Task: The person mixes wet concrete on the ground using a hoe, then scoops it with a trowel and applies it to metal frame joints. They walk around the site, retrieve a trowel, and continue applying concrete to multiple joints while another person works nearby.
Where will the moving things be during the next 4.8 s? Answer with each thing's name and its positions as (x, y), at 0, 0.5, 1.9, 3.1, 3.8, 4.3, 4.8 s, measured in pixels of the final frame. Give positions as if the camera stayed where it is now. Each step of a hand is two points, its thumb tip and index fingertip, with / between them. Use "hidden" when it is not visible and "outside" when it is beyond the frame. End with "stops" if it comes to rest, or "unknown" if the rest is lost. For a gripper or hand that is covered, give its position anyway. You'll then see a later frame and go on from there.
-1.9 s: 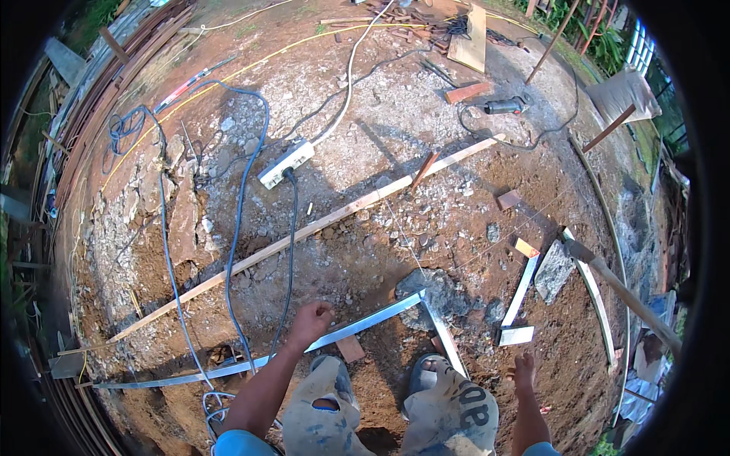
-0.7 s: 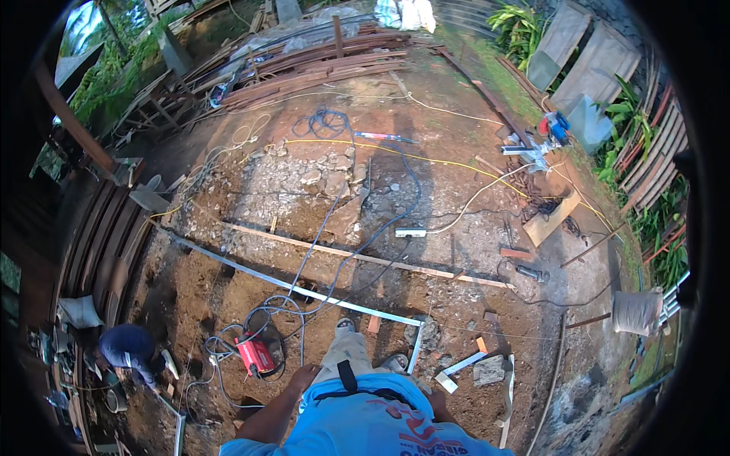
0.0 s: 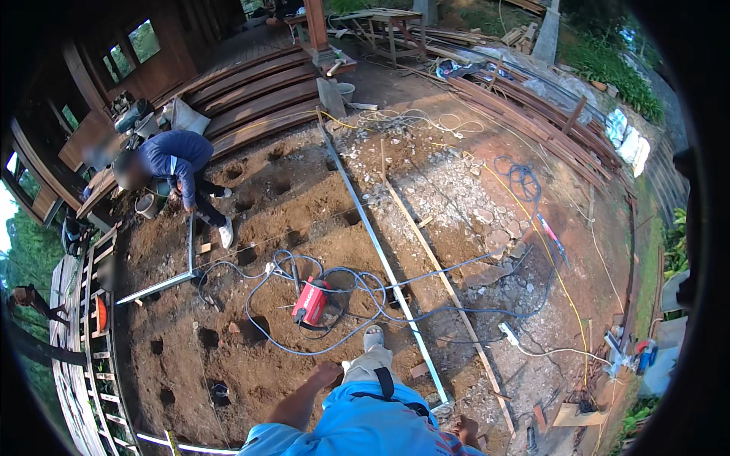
left hand: (341, 371)/(336, 373) (311, 332)/(311, 335) (294, 215)/(294, 222) (233, 197)/(236, 203) (237, 185)/(239, 187) (236, 161)/(237, 164) (256, 147)/(256, 151)
right hand: (460, 415)/(458, 420) (462, 309)/(461, 313) (389, 186)/(392, 190) (294, 132)/(298, 135) (275, 136)/(281, 140) (308, 148)/(316, 155) (335, 146)/(339, 154)

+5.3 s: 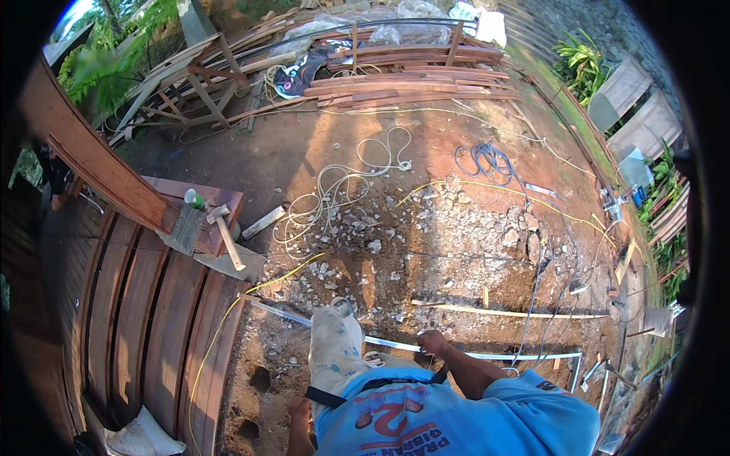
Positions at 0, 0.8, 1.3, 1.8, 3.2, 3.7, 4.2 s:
left hand: (307, 398)/(307, 399) (287, 261)/(289, 265) (284, 229)/(286, 233) (267, 173)/(268, 179) (240, 93)/(240, 97) (241, 55)/(241, 59) (225, 35)/(224, 38)
right hand: (418, 346)/(419, 344) (392, 209)/(393, 215) (387, 184)/(389, 186) (327, 96)/(329, 101) (303, 69)/(303, 72) (300, 72)/(302, 74) (290, 56)/(293, 58)

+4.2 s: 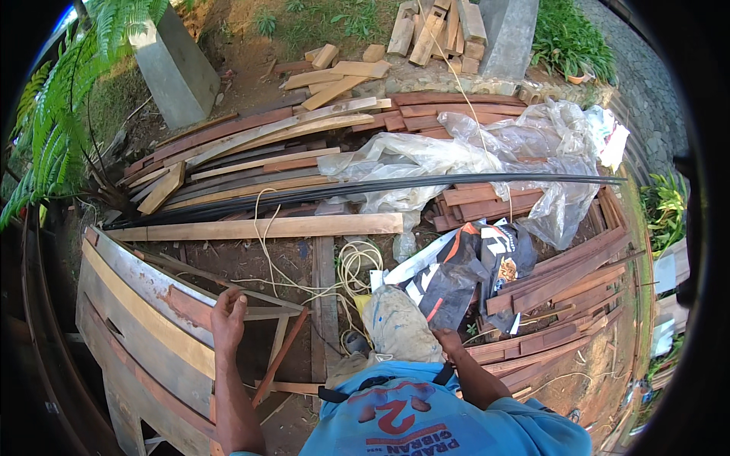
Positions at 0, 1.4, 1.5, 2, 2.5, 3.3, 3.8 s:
metal trowel with wooden handle: hidden (221, 96) (221, 96) (221, 96) (221, 96) (215, 112) (201, 185)
left hand: (242, 297)/(237, 288) (171, 207)/(173, 209) (160, 200)/(161, 203) (191, 197)/(193, 203) (230, 217)/(231, 223) (243, 211)/(243, 216) (212, 191)/(214, 193)
right hand: (431, 336)/(433, 333) (268, 163)/(273, 166) (298, 144)/(301, 144) (301, 125)/(305, 128) (227, 106)/(231, 106) (218, 113)/(219, 118) (221, 184)/(225, 186)

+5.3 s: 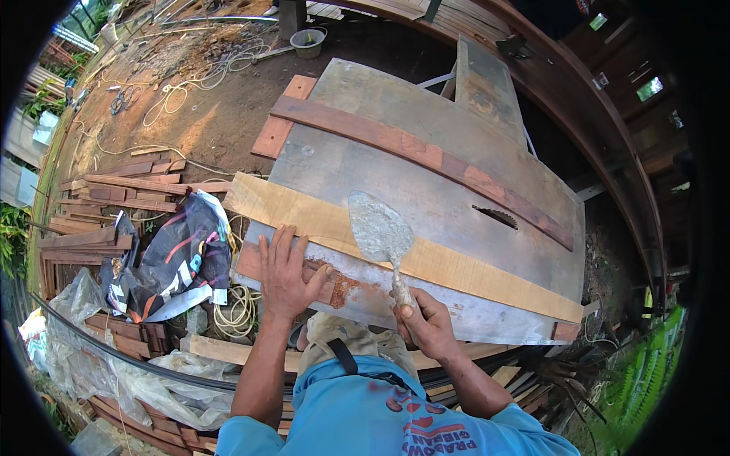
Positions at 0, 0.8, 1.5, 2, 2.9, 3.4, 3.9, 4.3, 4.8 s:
metal trowel with wooden handle: (387, 243) (258, 221) (139, 157) (188, 130) (183, 45) (178, 51) (168, 29) (161, 21) (169, 22)
left hand: (329, 269)/(305, 238) (243, 340)/(231, 330) (140, 302)/(143, 306) (139, 291)/(141, 294) (127, 146)/(128, 149) (123, 82)/(124, 85) (119, 86)/(120, 88) (125, 77)/(125, 80) (124, 38)/(125, 40)
right hand: (404, 308)/(393, 298) (298, 286)/(298, 269) (149, 186)/(158, 189) (197, 153)/(202, 161) (188, 58)/(195, 58) (182, 57)/(187, 58) (172, 34)/(177, 35) (164, 26)/(169, 26) (170, 25)/(173, 27)

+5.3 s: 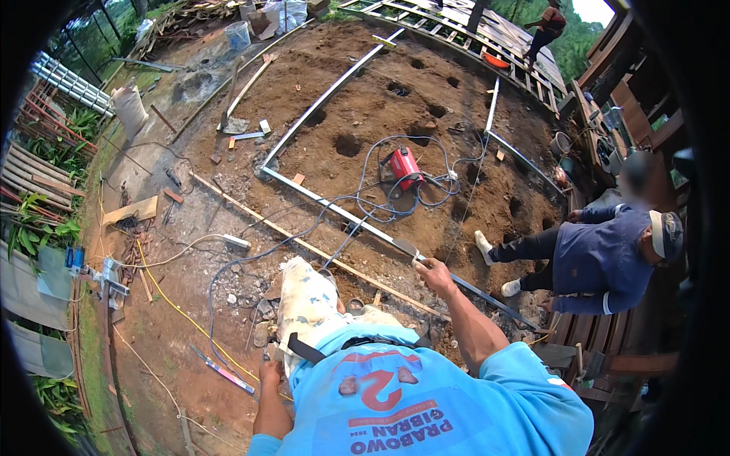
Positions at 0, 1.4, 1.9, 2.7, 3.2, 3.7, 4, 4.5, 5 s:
metal trowel with wooden handle: (409, 251) (289, 130) (280, 158) (279, 178) (272, 146) (271, 150) (266, 166) (268, 163) (301, 169)
left hand: (279, 359)/(282, 362) (276, 138)/(274, 143) (299, 161)/(298, 166) (285, 148)/(286, 154) (283, 148)/(285, 153) (281, 144)/(283, 150) (281, 145)/(282, 151) (282, 146)/(284, 151) (279, 184)/(278, 189)
right hand: (416, 268)/(418, 267) (305, 130)/(304, 131) (292, 156)/(291, 158) (285, 176)/(285, 177) (281, 141)/(281, 141) (280, 144)/(278, 145) (280, 159)/(276, 159) (280, 159)/(278, 157) (301, 169)/(307, 171)

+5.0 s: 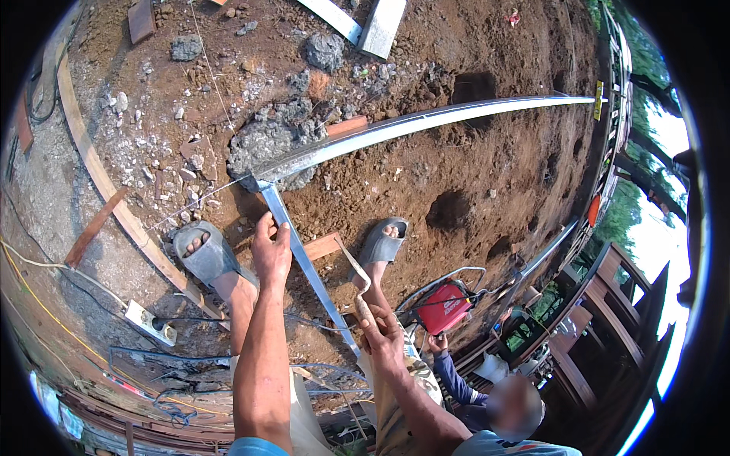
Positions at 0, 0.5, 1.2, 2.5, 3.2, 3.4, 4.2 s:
metal trowel with wooden handle: (359, 271) (357, 257) (350, 256) (376, 256) (389, 253) (399, 258) (399, 258)
left hand: (285, 224)/(272, 215) (254, 242)/(251, 250) (265, 180)/(263, 178) (269, 214)/(257, 185) (270, 210)/(260, 224) (267, 216)/(259, 230) (300, 270)/(293, 274)
right hand: (364, 322)/(366, 311) (360, 306)/(363, 295) (355, 309)/(353, 298) (376, 308)/(374, 297) (383, 301)/(382, 290) (385, 302)/(381, 294) (384, 303)/(376, 295)

